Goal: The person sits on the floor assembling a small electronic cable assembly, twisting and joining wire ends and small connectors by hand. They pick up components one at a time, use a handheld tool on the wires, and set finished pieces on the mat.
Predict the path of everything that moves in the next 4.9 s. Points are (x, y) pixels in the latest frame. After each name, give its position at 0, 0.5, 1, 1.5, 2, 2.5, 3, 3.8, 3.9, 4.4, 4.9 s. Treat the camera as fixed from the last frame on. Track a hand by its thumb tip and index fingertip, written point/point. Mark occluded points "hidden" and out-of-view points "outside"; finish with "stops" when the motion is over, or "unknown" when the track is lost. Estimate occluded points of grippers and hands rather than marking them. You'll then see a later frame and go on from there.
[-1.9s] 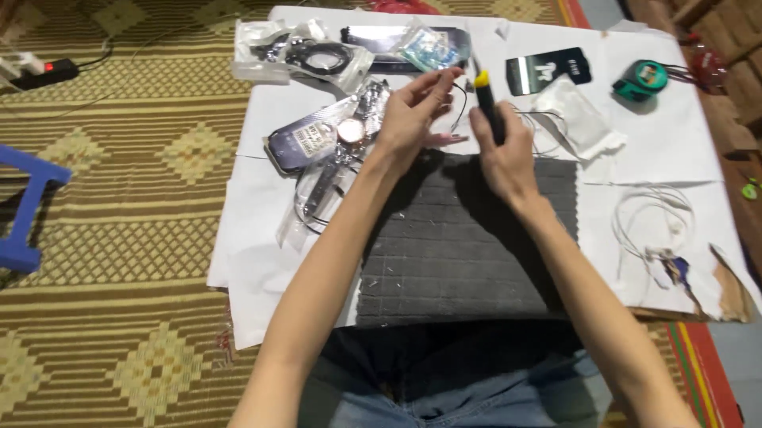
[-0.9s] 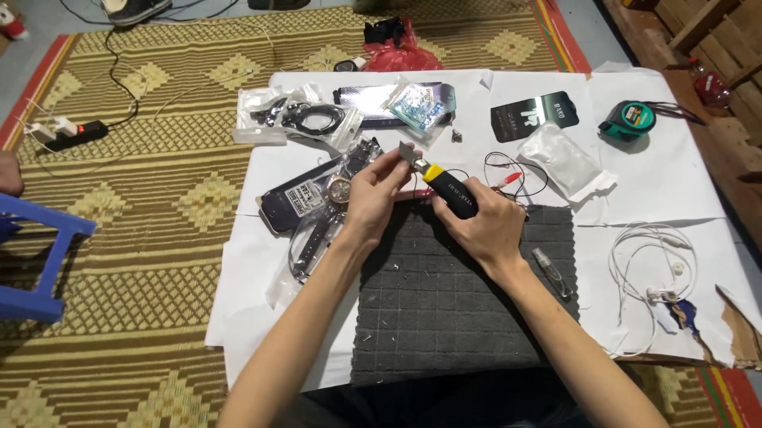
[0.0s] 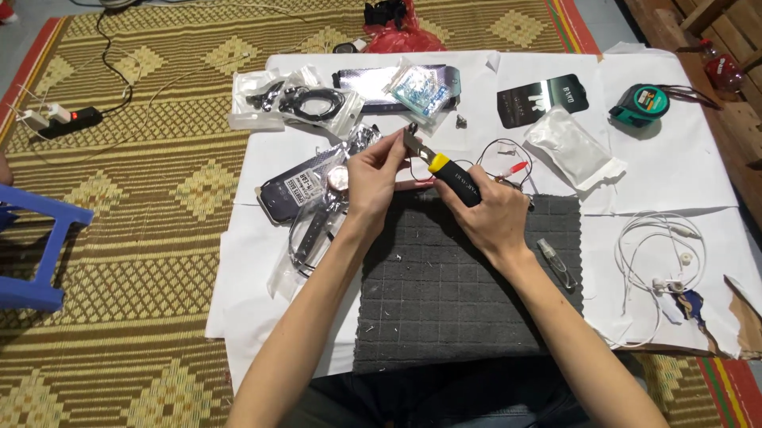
black and yellow utility knife: (455, 178) (485, 159) (450, 184) (452, 180) (452, 182) (639, 159) (640, 175) (642, 188) stops
black wired earphones: (494, 155) (454, 160) (492, 156) (488, 154) (486, 153) (474, 200) (473, 197) (451, 177) (452, 175) (493, 153) (497, 156)
small metallic earbud shell: (461, 120) (461, 120) (461, 120) (461, 120) (461, 120) (461, 120) (461, 120) (453, 121) (455, 120) (447, 156) (440, 159)
left hand: (404, 138)/(407, 127) (422, 146)/(420, 132) (440, 172)/(437, 159) (437, 172)/(439, 167) (441, 174)/(439, 174) (429, 158)/(431, 149) (425, 166)/(430, 156) (427, 168)/(433, 161) (425, 167)/(431, 158) (418, 159)/(425, 141) (429, 162)/(435, 144)
right hand: (435, 185)/(469, 191) (458, 159)/(478, 180) (430, 184)/(446, 165) (436, 176)/(449, 163) (437, 181)/(449, 171) (627, 163)/(636, 136) (626, 181)/(636, 159) (447, 130)/(453, 120) (452, 127)/(452, 117) (435, 164)/(444, 138) (430, 168)/(434, 147)

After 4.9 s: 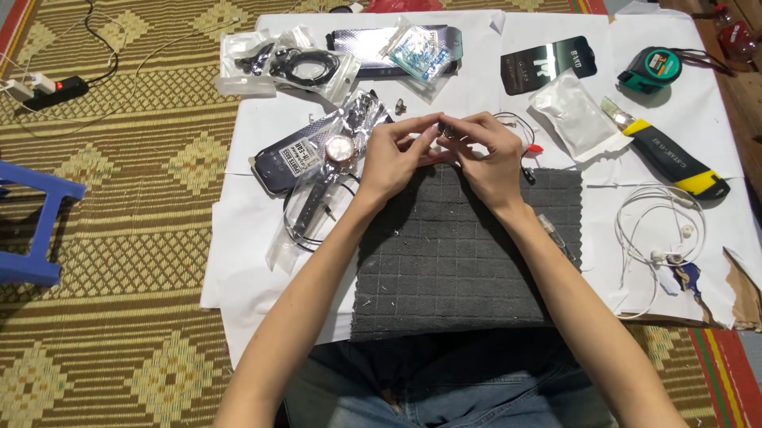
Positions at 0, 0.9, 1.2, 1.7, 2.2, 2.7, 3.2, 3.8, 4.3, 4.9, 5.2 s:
black wired earphones: (506, 122) (499, 123) (502, 124) (501, 126) (496, 127) (495, 125) (499, 121) (497, 121) (497, 122) (484, 160) (489, 157)
left hand: (435, 130)/(441, 111) (444, 130)/(438, 116) (444, 134)/(438, 121) (440, 135)/(434, 121) (443, 129)/(439, 116) (449, 139)/(447, 119) (445, 135)/(439, 118) (440, 132)/(435, 123) (442, 135)/(435, 125) (428, 141)/(428, 130) (419, 133)/(412, 134)
right hand: (435, 136)/(440, 113) (445, 133)/(444, 116) (442, 134)/(444, 118) (442, 136)/(453, 121) (439, 139)/(447, 127) (441, 136)/(442, 131) (448, 132)/(449, 125) (442, 134)/(445, 129) (442, 138)/(443, 132) (541, 127)/(537, 122) (562, 177)/(567, 175)

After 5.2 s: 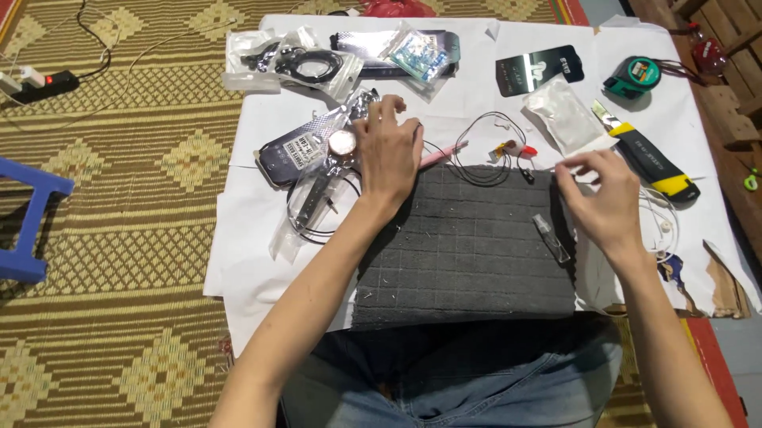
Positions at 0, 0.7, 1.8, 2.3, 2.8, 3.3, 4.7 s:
black wired earphones: (488, 152) (482, 169) (468, 165) (465, 155) (462, 153) (458, 148) (446, 139)
small metallic earbud shell: (400, 105) (400, 105) (400, 105) (400, 105) (399, 104) (451, 118) (444, 120)
glue tube with red cap: (513, 150) hidden (508, 81) (458, 67) (477, 68) stops
left hand: (422, 128)/(415, 129) (472, 149)/(473, 130) (429, 119)/(431, 104) (443, 140)/(444, 128) (432, 137)/(435, 131) (442, 123)/(438, 110) (435, 123)/(441, 113)
right hand: (558, 172)/(561, 169) (475, 135)/(487, 113) (514, 91)/(521, 88) (441, 68)/(447, 59) (401, 101)/(406, 103) (438, 129)/(455, 104) (449, 123)/(449, 110)

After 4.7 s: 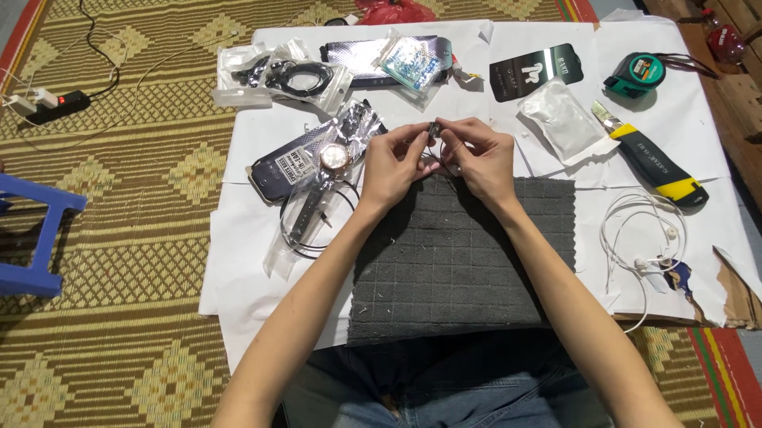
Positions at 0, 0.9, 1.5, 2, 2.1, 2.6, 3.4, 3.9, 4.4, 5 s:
right hand: (441, 131)/(439, 119) (438, 132)/(443, 117) (447, 127)/(441, 121) (443, 128)/(442, 124) (441, 129)/(440, 124) (447, 125)/(448, 116) (445, 128)/(459, 106) (436, 131)/(447, 118) (438, 131)/(442, 119) (443, 126)/(441, 133)

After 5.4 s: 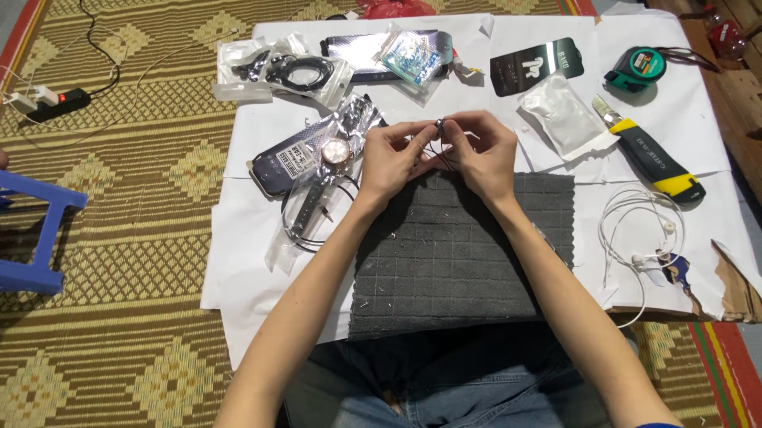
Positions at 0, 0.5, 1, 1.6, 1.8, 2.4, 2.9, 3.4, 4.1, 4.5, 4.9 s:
black wired earphones: (438, 150) (436, 150) (433, 151) (453, 168) (456, 168) (457, 168) (447, 165) (444, 162) (437, 156) stops
small clear spray bottle: (543, 235) (543, 235) (543, 235) (543, 235) (543, 235) (543, 255) (484, 143) (454, 132) (450, 141) stops
right hand: (443, 124)/(444, 121) (438, 128)/(440, 113) (431, 134)/(432, 119) (510, 140)/(512, 132) (616, 125)/(622, 109) (534, 257)/(547, 233) (479, 127)/(472, 98) (448, 128)/(437, 111) (445, 135)/(438, 123) stops

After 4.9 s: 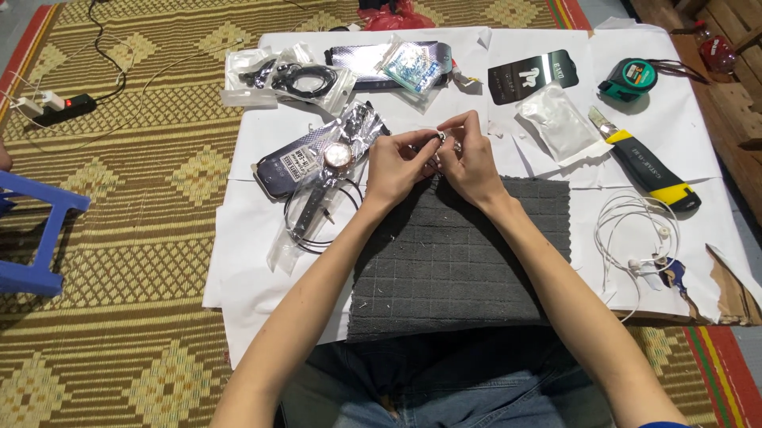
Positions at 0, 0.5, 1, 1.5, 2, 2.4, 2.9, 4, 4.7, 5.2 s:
black and yellow utility knife: (644, 163) (644, 163) (644, 163) (644, 163) (644, 163) (643, 171) (556, 169) (459, 175) (494, 161) (612, 152)
black wired earphones: (437, 162) (443, 167) (456, 175) (458, 175) (457, 177) (457, 175) (458, 174) (438, 167) (444, 167) (450, 169)
small metallic earbud shell: (442, 136) (439, 135) (438, 135) (439, 135) (438, 137) (437, 132) (441, 131) (429, 116) stops
small clear spray bottle: (455, 145) (468, 144) (672, 121) (687, 133) (658, 132) (670, 154) stops
left hand: (440, 141)/(438, 131) (438, 139)/(435, 129) (437, 144)/(436, 133) (438, 144)/(436, 133) (438, 145)/(436, 135) (436, 142)/(437, 133) (439, 139)/(442, 131) (429, 124)/(421, 115) (426, 122)/(428, 114) (435, 131)/(434, 121)
right hand: (448, 138)/(442, 126) (455, 129)/(452, 115) (663, 111)/(692, 92) (657, 129)/(686, 102) (634, 135)/(668, 113) (623, 186)/(655, 148) (550, 172)/(550, 143) (463, 177)/(456, 168) (485, 160)/(494, 150) (601, 151)/(626, 131)

